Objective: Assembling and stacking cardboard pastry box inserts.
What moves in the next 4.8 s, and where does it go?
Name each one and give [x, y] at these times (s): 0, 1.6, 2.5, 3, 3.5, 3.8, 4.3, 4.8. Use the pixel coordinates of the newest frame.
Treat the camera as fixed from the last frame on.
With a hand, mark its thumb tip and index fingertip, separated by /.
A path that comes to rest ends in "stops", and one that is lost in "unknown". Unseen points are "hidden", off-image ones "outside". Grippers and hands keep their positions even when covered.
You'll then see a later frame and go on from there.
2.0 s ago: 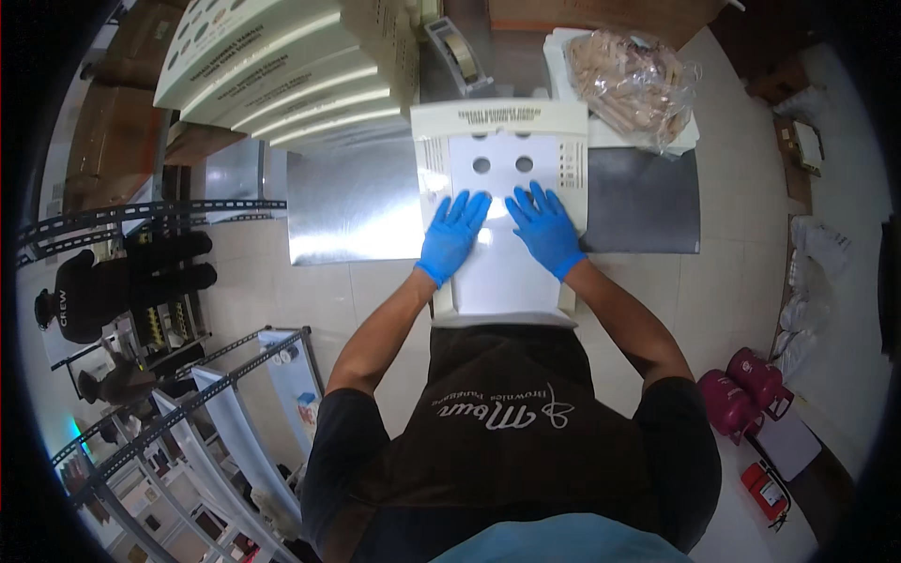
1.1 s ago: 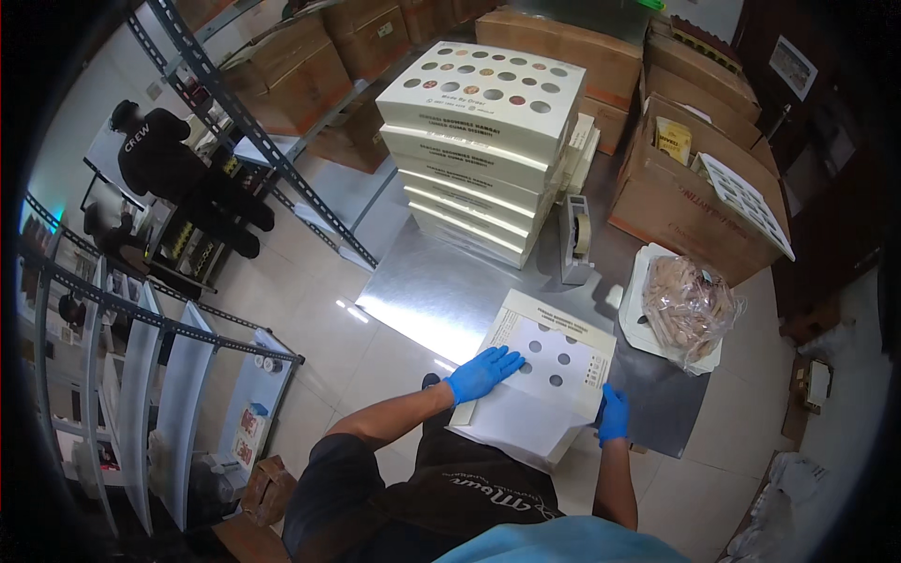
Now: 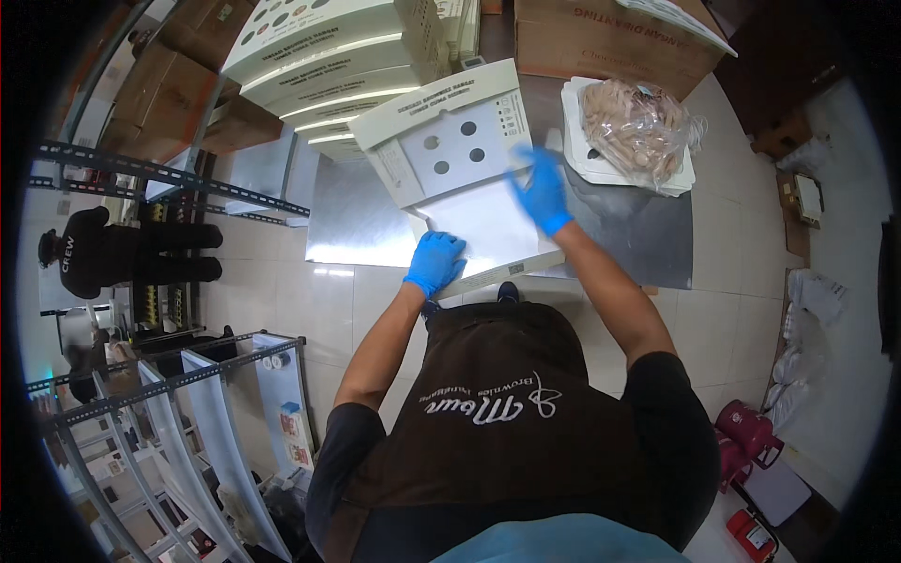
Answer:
cream pastry box with hinged perforated lid: [462, 190] [358, 195] stops
white twelve-hole cardboard insert: [683, 20] [756, 39] [522, 219] [515, 215] [521, 233] [520, 244] [524, 250] [499, 239]
left hand: [459, 260]/[463, 246] [332, 247]/[316, 240] [502, 274]/[499, 265] [516, 263]/[499, 252] [503, 226]/[500, 199] [501, 202]/[502, 180] [517, 212]/[521, 191] [485, 204]/[466, 173]
right hand: [508, 173]/[519, 152] [835, 126]/[811, 72] [532, 287]/[539, 273] [533, 268]/[542, 255] [544, 280]/[554, 250] [550, 206]/[547, 178] [551, 217]/[549, 201] [575, 215]/[592, 186]

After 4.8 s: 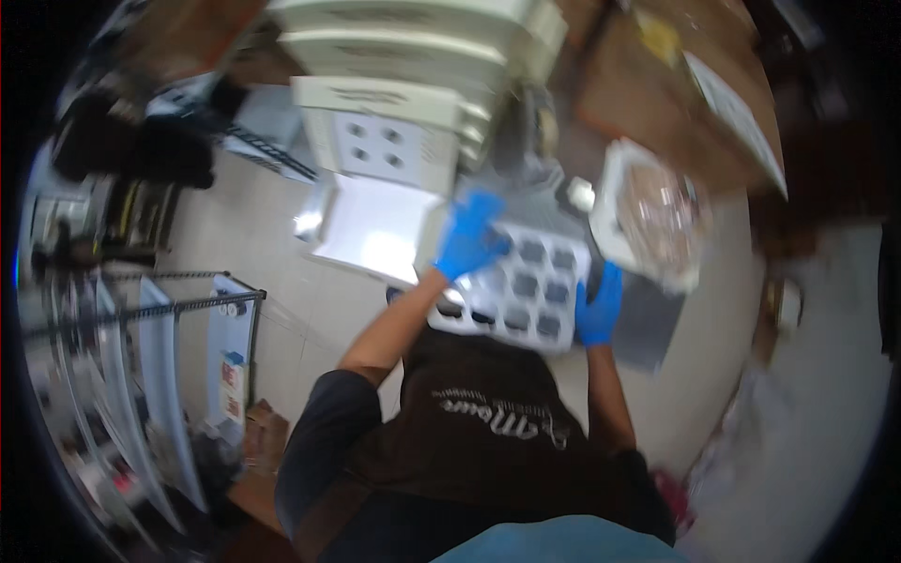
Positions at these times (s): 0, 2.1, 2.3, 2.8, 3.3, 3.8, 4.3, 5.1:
white twelve-hole cardboard insert: [507, 284] [521, 288] [521, 283] [523, 289] [344, 211] [362, 191] [389, 222] [385, 237]
left hand: [504, 241]/[497, 204] [500, 271]/[493, 230] [505, 270]/[496, 229] [443, 267]/[441, 251] [244, 221]/[258, 202] [295, 201]/[332, 209] [324, 218]/[327, 195] [329, 212]/[327, 224]
right hand: [583, 282]/[610, 262] [566, 295]/[591, 273] [553, 290]/[577, 266] [598, 312]/[603, 307] [426, 243]/[436, 230] [410, 229]/[421, 217] [449, 253]/[461, 252] [446, 247]/[477, 228]

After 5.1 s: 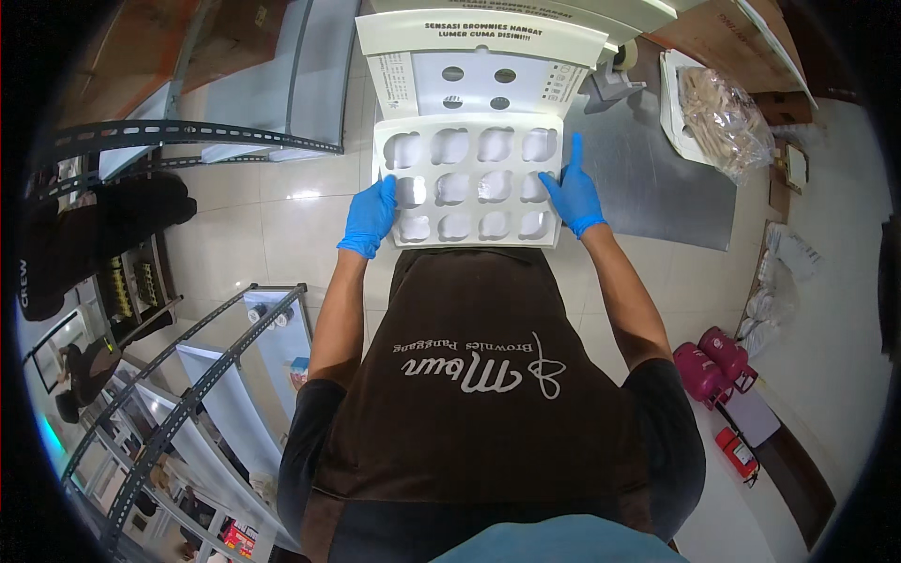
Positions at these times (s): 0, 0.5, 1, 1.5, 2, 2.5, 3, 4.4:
cream pastry box with hinged perforated lid: [473, 121] [478, 116] [487, 124] [490, 127] [487, 128] [484, 133] [503, 134] [499, 134]
white twelve-hole cardboard insert: [472, 184] [475, 183] [478, 189] [482, 190] [479, 191] [480, 191] [505, 196] [500, 194]
left hand: [393, 180]/[388, 193] [392, 174]/[371, 154] [473, 139]/[470, 118] [478, 137]/[472, 126] [476, 139]/[470, 128] [388, 136]/[387, 118] [426, 143]/[432, 133] [419, 137]/[420, 132]
right hand: [543, 177]/[563, 149] [552, 153]/[566, 122] [552, 144]/[558, 126] [560, 135]/[563, 137] [556, 136]/[556, 140] [547, 142]/[557, 135] [419, 141]/[425, 133] [524, 145]/[530, 131]

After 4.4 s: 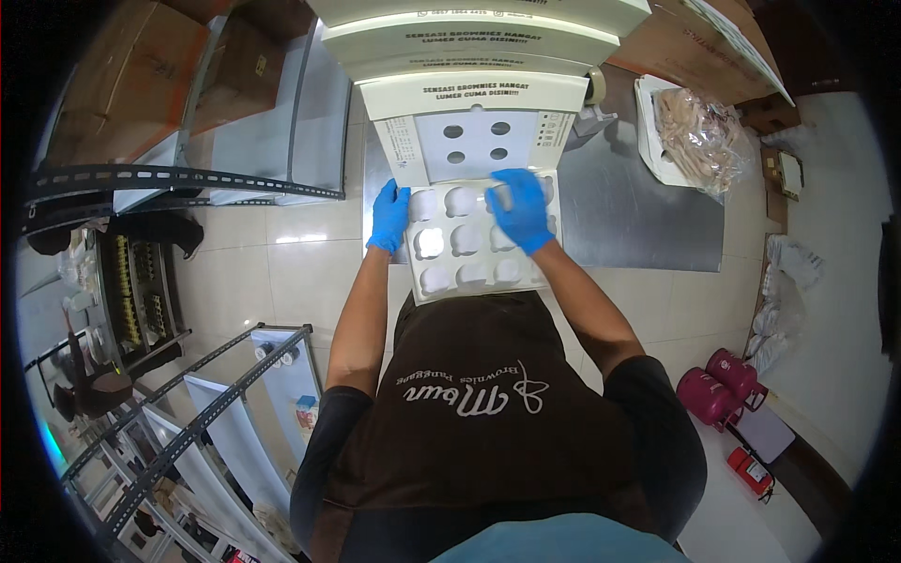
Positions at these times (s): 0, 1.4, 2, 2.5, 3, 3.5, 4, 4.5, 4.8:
white twelve-hole cardboard insert: [483, 236] [482, 242] [477, 241] [479, 239] [479, 239] [481, 242] [481, 243] [493, 286] [493, 286]
left hand: [407, 185]/[408, 180] [544, 209]/[546, 183] [545, 216]/[550, 193] [394, 191]/[384, 181] [402, 191]/[391, 185] [428, 305]/[417, 285] [431, 301]/[419, 283] [394, 228]/[369, 202] [447, 149]/[419, 131]
right hand: [502, 188]/[506, 174] [544, 186]/[542, 176] [547, 191]/[549, 185] [546, 183]/[547, 187] [555, 192]/[561, 188] [549, 296]/[551, 289] [546, 290]/[548, 284] [565, 207]/[577, 183] [539, 105]/[556, 69]

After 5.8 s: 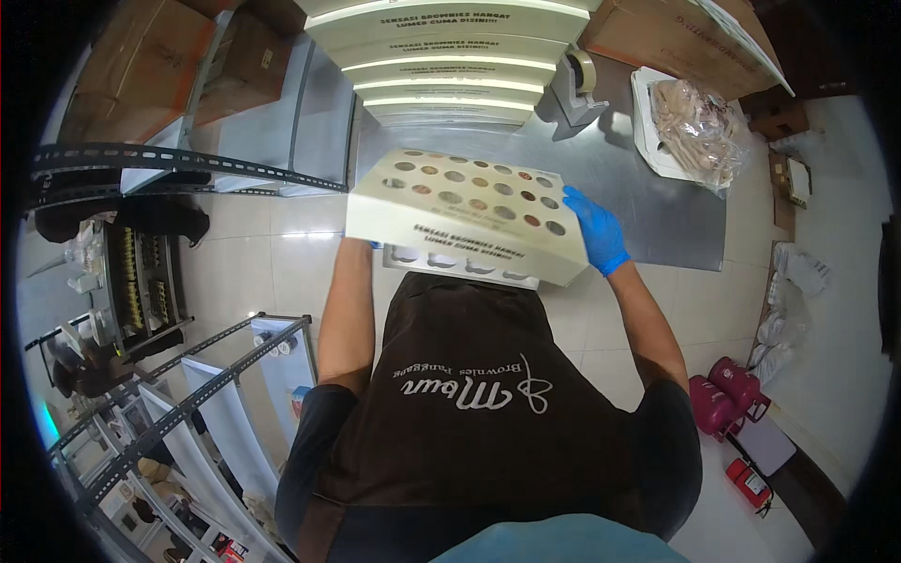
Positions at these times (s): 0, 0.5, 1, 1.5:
cream pastry box with hinged perforated lid: [469, 218] [449, 199] [443, 211] [451, 206]
left hand: [376, 183]/[388, 179] [363, 173]/[386, 162] [366, 179]/[376, 183] [374, 197]/[371, 197]
right hand: [570, 220]/[566, 200] [554, 221]/[545, 201] [542, 226]/[525, 214] [508, 240]/[523, 205]

